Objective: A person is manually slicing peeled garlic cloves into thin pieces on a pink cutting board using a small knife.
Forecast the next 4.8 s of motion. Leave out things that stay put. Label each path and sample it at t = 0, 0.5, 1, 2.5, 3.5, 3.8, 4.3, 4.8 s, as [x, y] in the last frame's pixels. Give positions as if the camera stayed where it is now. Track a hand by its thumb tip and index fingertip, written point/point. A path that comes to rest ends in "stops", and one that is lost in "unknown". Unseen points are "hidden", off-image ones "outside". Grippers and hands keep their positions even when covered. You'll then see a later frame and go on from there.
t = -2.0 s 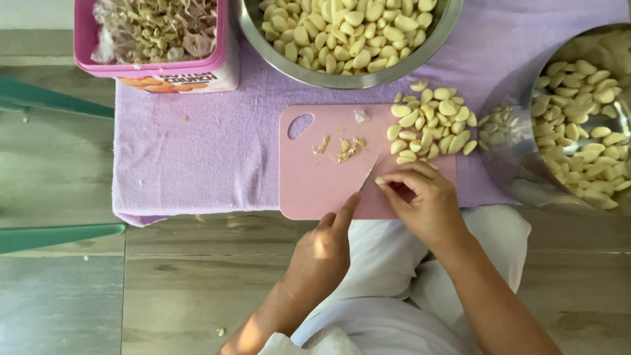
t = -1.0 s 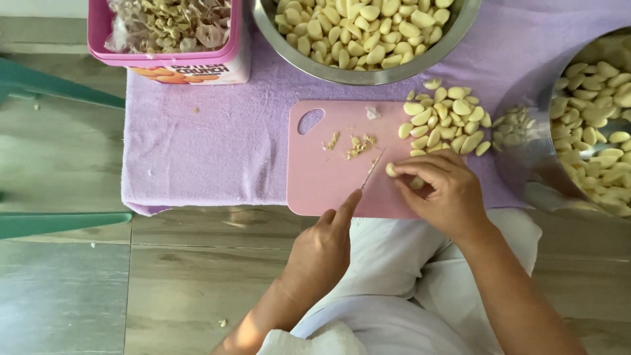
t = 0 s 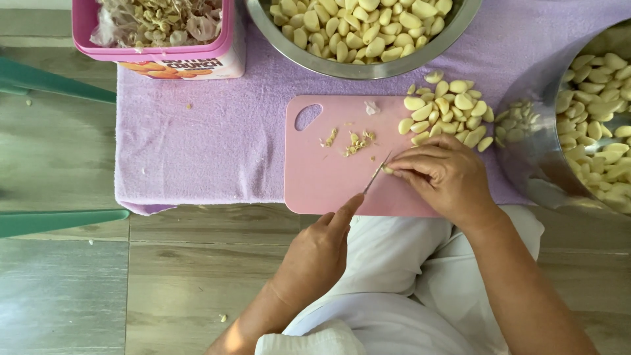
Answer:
small knife: [373, 177] [370, 170] [382, 170] [374, 185] [370, 169] [384, 175] [366, 165] [378, 178]
peeled garlic clove: [388, 170] [398, 178] [405, 205] hidden hidden hidden hidden hidden
peeled garlic clove: hidden [417, 158] [421, 160] [397, 175] [429, 179] stops
peeled garlic clove: hidden [421, 150] [421, 150] [421, 150] [421, 150] [421, 150] [416, 158] [391, 169]
left hand: [339, 233]/[357, 197] [334, 227]/[358, 187] [352, 225]/[367, 191] [349, 245]/[362, 207] [344, 228]/[360, 190] [352, 234]/[368, 197] [344, 221]/[355, 185] [351, 237]/[364, 201]
right hand: [394, 167]/[391, 165] [400, 181]/[402, 176] [426, 164]/[423, 155] [395, 179]/[397, 171] [430, 189]/[426, 183] [442, 156]/[430, 145] [422, 163]/[410, 151] [393, 173]/[390, 168]

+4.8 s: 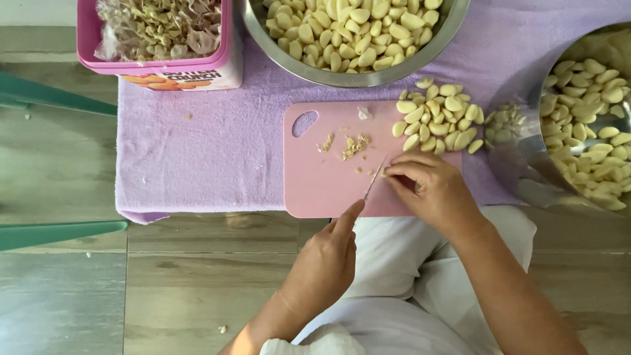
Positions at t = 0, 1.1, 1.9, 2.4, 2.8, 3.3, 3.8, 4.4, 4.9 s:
peeled garlic clove: [385, 173] [400, 191] stops
peeled garlic clove: hidden [439, 164] [396, 165] [392, 164] stops
left hand: [348, 239]/[360, 204] [349, 230]/[365, 197] [343, 231]/[357, 197] [343, 235]/[357, 203] [340, 245]/[361, 206] [340, 249]/[362, 205] [347, 227]/[361, 192] [338, 246]/[361, 204] [349, 233]/[363, 197]
right hand: [387, 176]/[384, 171] [453, 172]/[441, 161] [395, 165]/[396, 158] [392, 170]/[393, 164] [394, 166]/[394, 163] [393, 166]/[394, 164] [388, 166]/[391, 160] stops

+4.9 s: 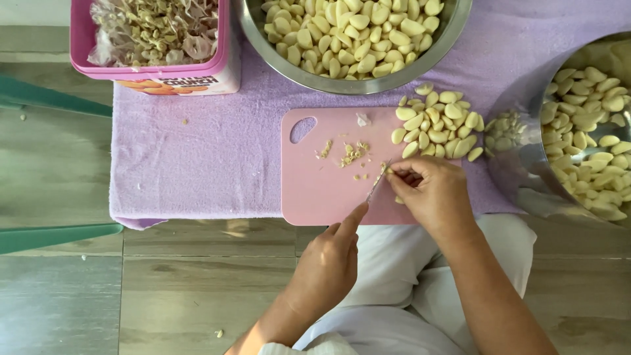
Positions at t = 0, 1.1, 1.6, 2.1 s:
peeled garlic clove: [389, 171] [439, 190] hidden hidden
peeled garlic clove: hidden [439, 176] [399, 171] [398, 170]
right hand: [388, 174]/[390, 170] [447, 182]/[452, 173] [399, 172]/[403, 168] [397, 169]/[399, 170]

